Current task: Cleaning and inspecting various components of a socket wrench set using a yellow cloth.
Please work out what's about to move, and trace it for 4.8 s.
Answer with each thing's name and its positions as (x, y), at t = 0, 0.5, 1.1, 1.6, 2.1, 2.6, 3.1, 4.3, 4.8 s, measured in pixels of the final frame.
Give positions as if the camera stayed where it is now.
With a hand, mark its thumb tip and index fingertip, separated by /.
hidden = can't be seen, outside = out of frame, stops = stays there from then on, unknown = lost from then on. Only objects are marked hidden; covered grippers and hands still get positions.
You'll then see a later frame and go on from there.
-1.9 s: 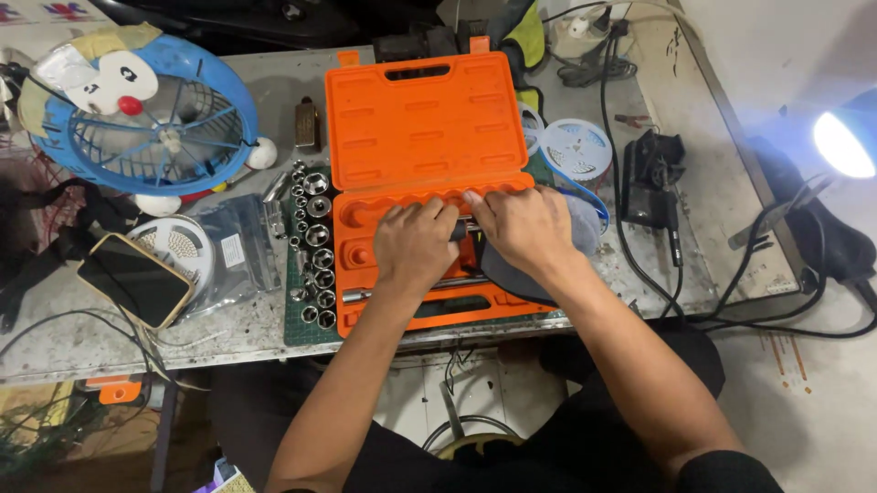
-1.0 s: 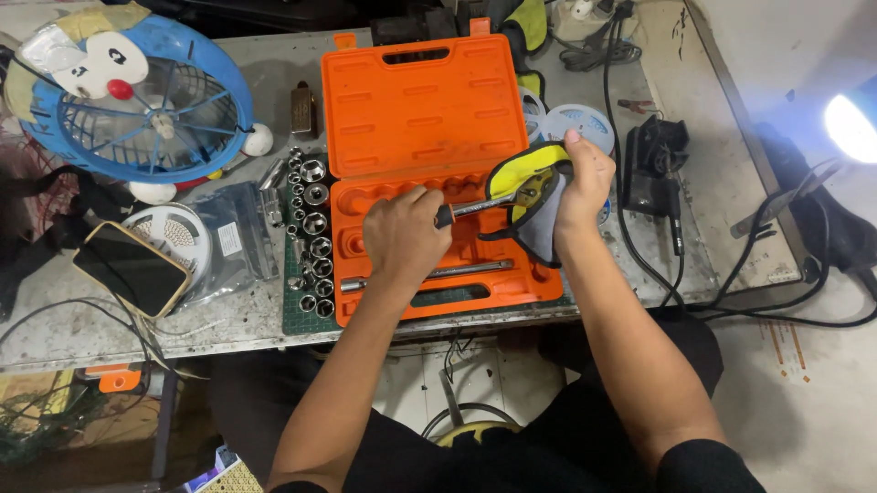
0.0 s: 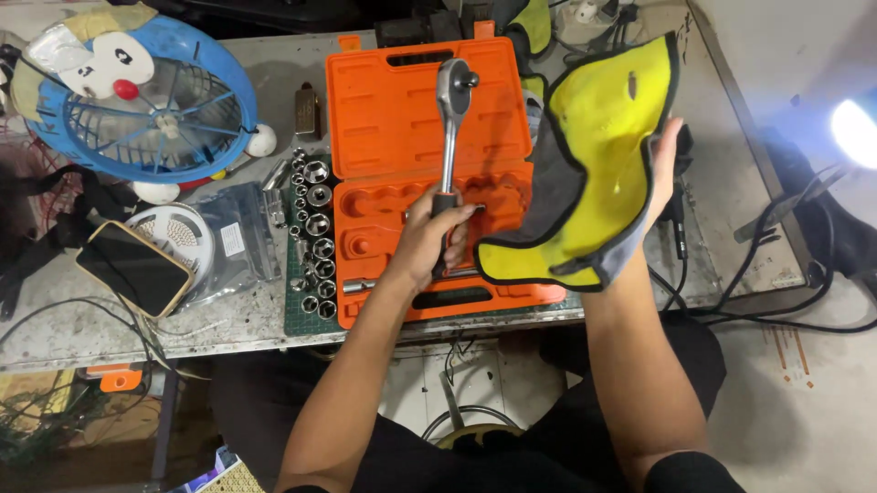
chrome ratchet wrench with black and orange handle: (448, 175) (474, 193) (482, 200) (467, 190) (495, 188) (441, 199) (431, 198) (367, 216) (450, 198)
yellow and grey cloth: (596, 171) (497, 211) (502, 203) (470, 218) (489, 231) (462, 251) (457, 256) (450, 292) (528, 248)
left hand: (471, 207)/(460, 205) (474, 244)/(496, 198) (496, 250)/(493, 234) (469, 233)/(473, 233) (432, 170)/(436, 168) (428, 152)/(448, 160) (399, 146)/(426, 153) (277, 154)/(347, 169) (384, 169)/(371, 138)
right hand: (684, 115)/(632, 68) (494, 148)/(529, 112) (521, 132)/(501, 148) (460, 171)/(456, 184) (485, 166)/(478, 180) (440, 202)/(431, 208) (436, 219)/(425, 194) (442, 264)/(421, 259) (534, 195)/(513, 196)

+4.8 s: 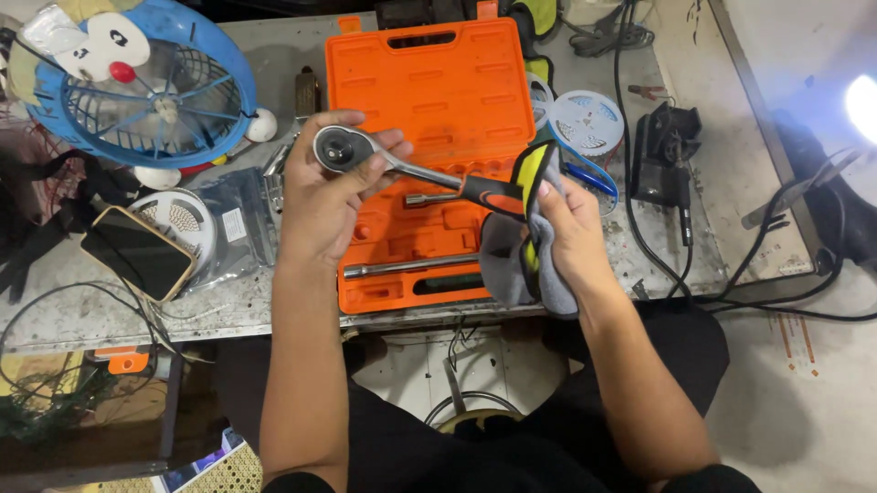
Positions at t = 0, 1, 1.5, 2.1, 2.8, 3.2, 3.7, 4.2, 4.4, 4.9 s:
chrome ratchet wrench with black and orange handle: (449, 182) (485, 180) (501, 167) (500, 179) (493, 162) (491, 161) (492, 181) (464, 147) (438, 136) (501, 146)
yellow and grey cloth: (530, 233) (560, 140) (519, 181) (538, 166) (518, 159) (508, 169) (534, 148) (485, 204) (484, 225) (506, 183)
left hand: (381, 152)/(367, 119) (456, 208)/(464, 231) (479, 213)/(473, 232) (489, 219)/(479, 220) (482, 204)/(473, 215) (480, 214)/(472, 214) (474, 212)/(473, 222) (441, 183)/(451, 199) (424, 176)/(435, 199) (475, 193)/(477, 148)
right hand: (537, 178)/(515, 180) (582, 107)/(598, 96) (512, 178)/(536, 182) (538, 146)/(564, 142) (520, 142)/(536, 135) (504, 162)/(517, 151) (556, 109)/(572, 99) (472, 195)/(478, 179) (463, 215)/(466, 202) (502, 161)/(502, 149)

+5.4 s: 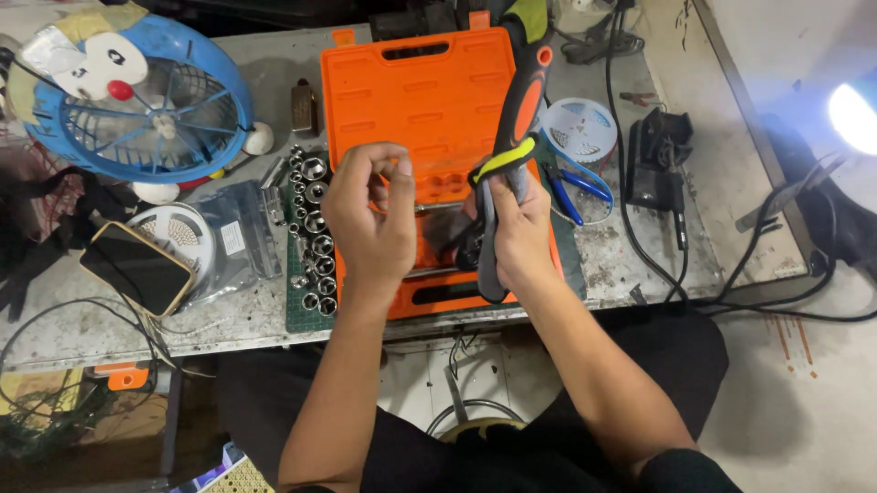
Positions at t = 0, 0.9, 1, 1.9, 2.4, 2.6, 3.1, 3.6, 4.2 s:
chrome ratchet wrench with black and orange handle: (502, 167) (434, 212) (421, 216) (413, 232) (460, 240) (478, 249) (478, 247) (467, 242) (487, 263)
yellow and grey cloth: (491, 205) (456, 270) (464, 274) (501, 277) (535, 247) (546, 228) (538, 214) (544, 239) (543, 205)
left hand: (406, 165)/(404, 159) (401, 116)/(422, 133) (373, 106)/(401, 130) (336, 202)/(347, 222) (408, 259)/(416, 243) (446, 288)/(447, 264) (480, 277)/(472, 273) (461, 262)/(447, 251) (495, 295)/(479, 291)
right hand: (494, 176)/(483, 183) (453, 256)/(440, 268) (460, 266)/(437, 274) (520, 224)/(496, 247) (563, 183)/(550, 203) (570, 179)/(544, 189) (556, 180)/(543, 178) (561, 182)/(542, 194) (567, 188)/(541, 175)

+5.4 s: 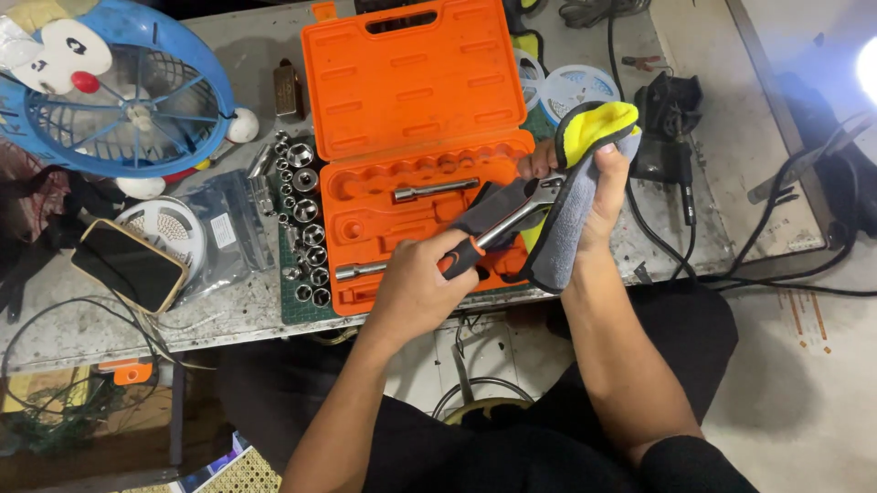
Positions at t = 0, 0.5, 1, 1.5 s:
chrome ratchet wrench with black and orange handle: (485, 238) (488, 247) (477, 220) (463, 191)
yellow and grey cloth: (569, 185) (563, 203) (506, 176) (456, 189)
left hand: (469, 269)/(470, 255) (480, 295)/(479, 287) (481, 264)/(486, 253) (482, 228)/(452, 194)
right hand: (611, 146)/(568, 157) (601, 141)/(573, 163) (527, 158)/(523, 138) (454, 173)/(452, 174)

